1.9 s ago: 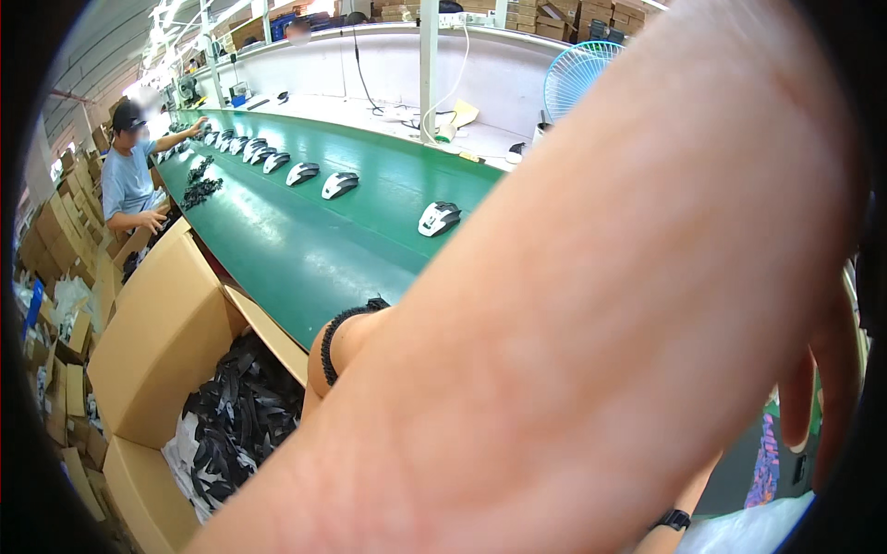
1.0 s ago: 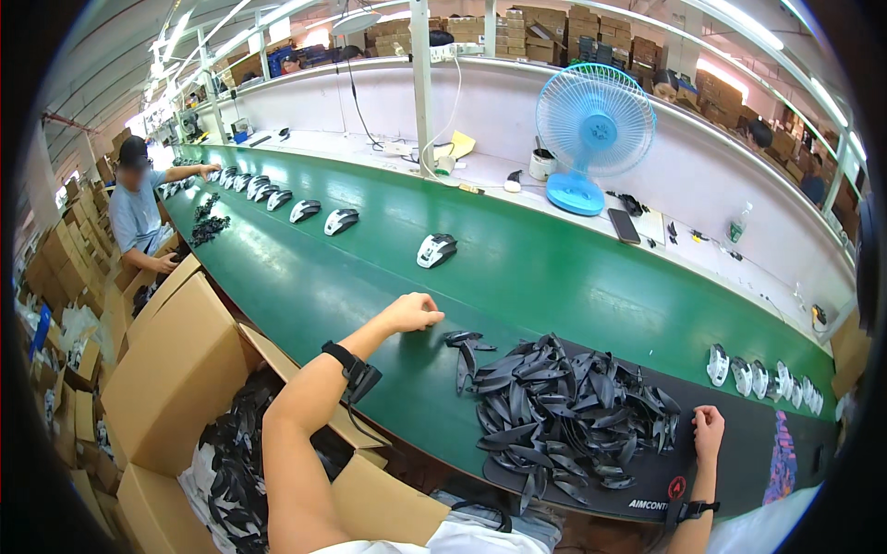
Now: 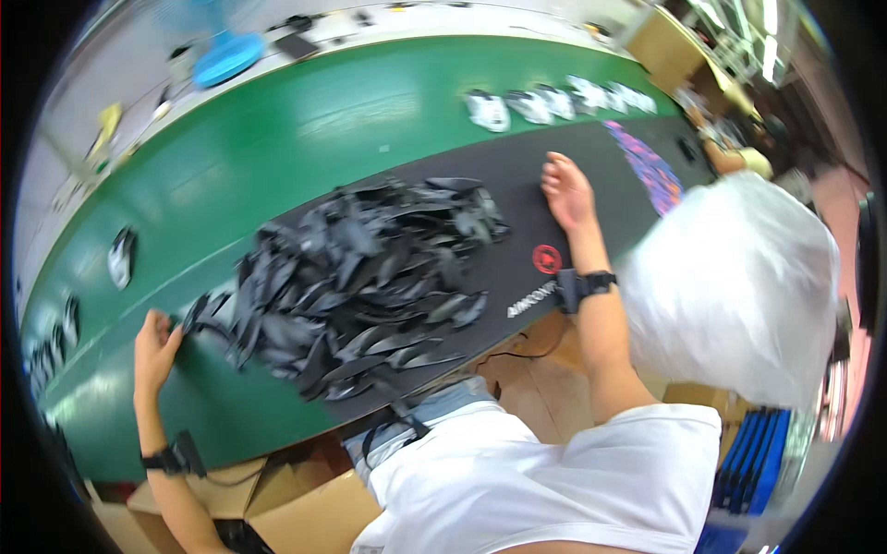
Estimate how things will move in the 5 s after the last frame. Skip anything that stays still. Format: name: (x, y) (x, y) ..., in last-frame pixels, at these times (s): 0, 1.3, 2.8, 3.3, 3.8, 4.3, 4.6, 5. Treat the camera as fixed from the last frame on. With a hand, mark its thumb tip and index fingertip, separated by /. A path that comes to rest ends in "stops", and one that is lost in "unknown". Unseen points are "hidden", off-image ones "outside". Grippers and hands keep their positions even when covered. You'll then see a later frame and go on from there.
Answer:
left hand: (176, 329)/(164, 327) (169, 317)/(161, 320) (174, 314)/(162, 317) (174, 313)/(162, 316) (162, 301)/(133, 287) (173, 323)/(145, 306) (172, 321)/(141, 297) (177, 321)/(146, 294)
right hand: (564, 164)/(551, 155) (564, 169)/(558, 158) (555, 178)/(550, 159) (555, 178)/(550, 159) (565, 170)/(578, 155) (562, 180)/(579, 164) stops

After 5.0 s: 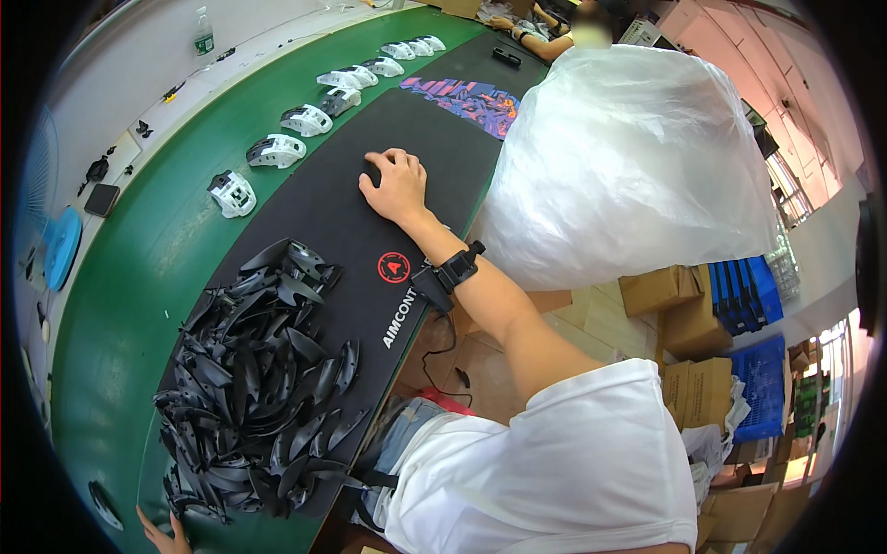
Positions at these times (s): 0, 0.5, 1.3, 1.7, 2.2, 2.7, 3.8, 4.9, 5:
left hand: (172, 513)/(140, 507) (169, 512)/(137, 506) (181, 530)/(141, 520) stops
right hand: (367, 178)/(376, 150) (369, 174)/(381, 154) (376, 173)/(381, 161) (377, 172)/(380, 163) (380, 173)/(381, 164) (382, 172)/(381, 167) stops

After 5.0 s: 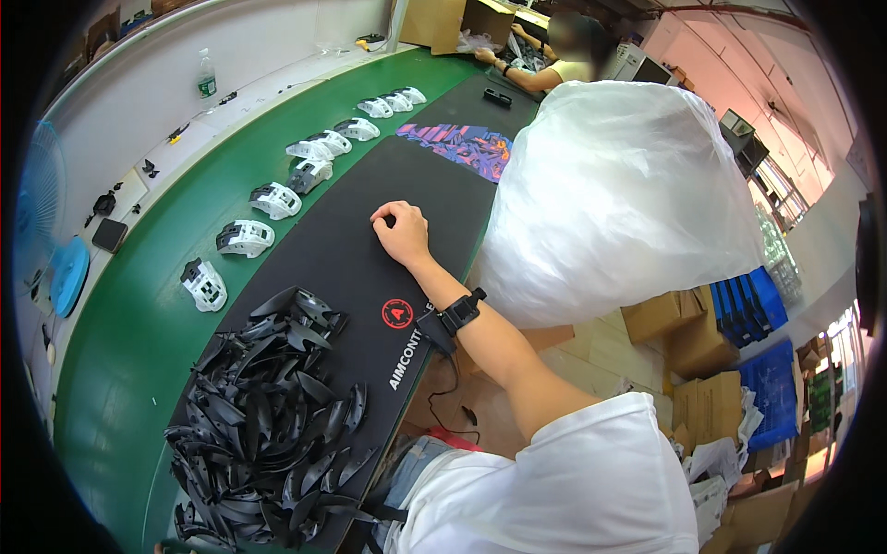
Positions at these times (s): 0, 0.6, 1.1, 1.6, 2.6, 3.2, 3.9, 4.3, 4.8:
left hand: outside/(156, 544) outside/(157, 545) outside/(156, 544) (193, 553)/(155, 544) (194, 553)/(155, 543) (193, 552)/(156, 543) (198, 552)/(161, 542) (196, 551)/(159, 538) (172, 490)/(144, 475)

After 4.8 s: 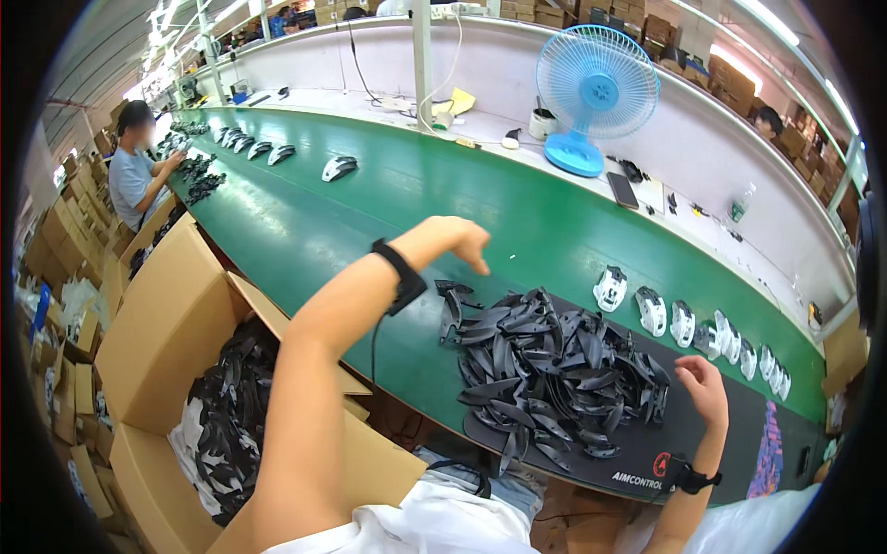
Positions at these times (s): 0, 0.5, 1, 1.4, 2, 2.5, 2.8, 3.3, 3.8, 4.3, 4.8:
white and black mouse shell: (610, 288) (610, 288) (594, 285) (594, 285) (611, 253) (626, 237) (619, 236) (645, 283) (633, 266) (651, 298) (652, 298)
curved black plastic side panel: hidden hidden hidden hidden (631, 336) (637, 334) (634, 333) (664, 304) (659, 289) (673, 301) (685, 313)
left hand: (480, 279)/(475, 248) (593, 277)/(575, 259) (609, 281)/(581, 268) (610, 282)/(584, 276) (618, 250)/(596, 246) (622, 233)/(632, 213) (608, 227)/(614, 204) (639, 267)/(651, 241) (632, 243)/(644, 225) (654, 287)/(660, 252) (665, 301)/(660, 262)
right hand: (681, 371)/(679, 363) (635, 338)/(633, 323) (635, 343)/(636, 323) (630, 343)/(628, 328) (630, 337)/(630, 333) (644, 329)/(644, 326) (640, 324)/(641, 318) (684, 288)/(687, 284) (659, 292)/(670, 284) (655, 288)/(645, 268) (720, 272)/(700, 284)

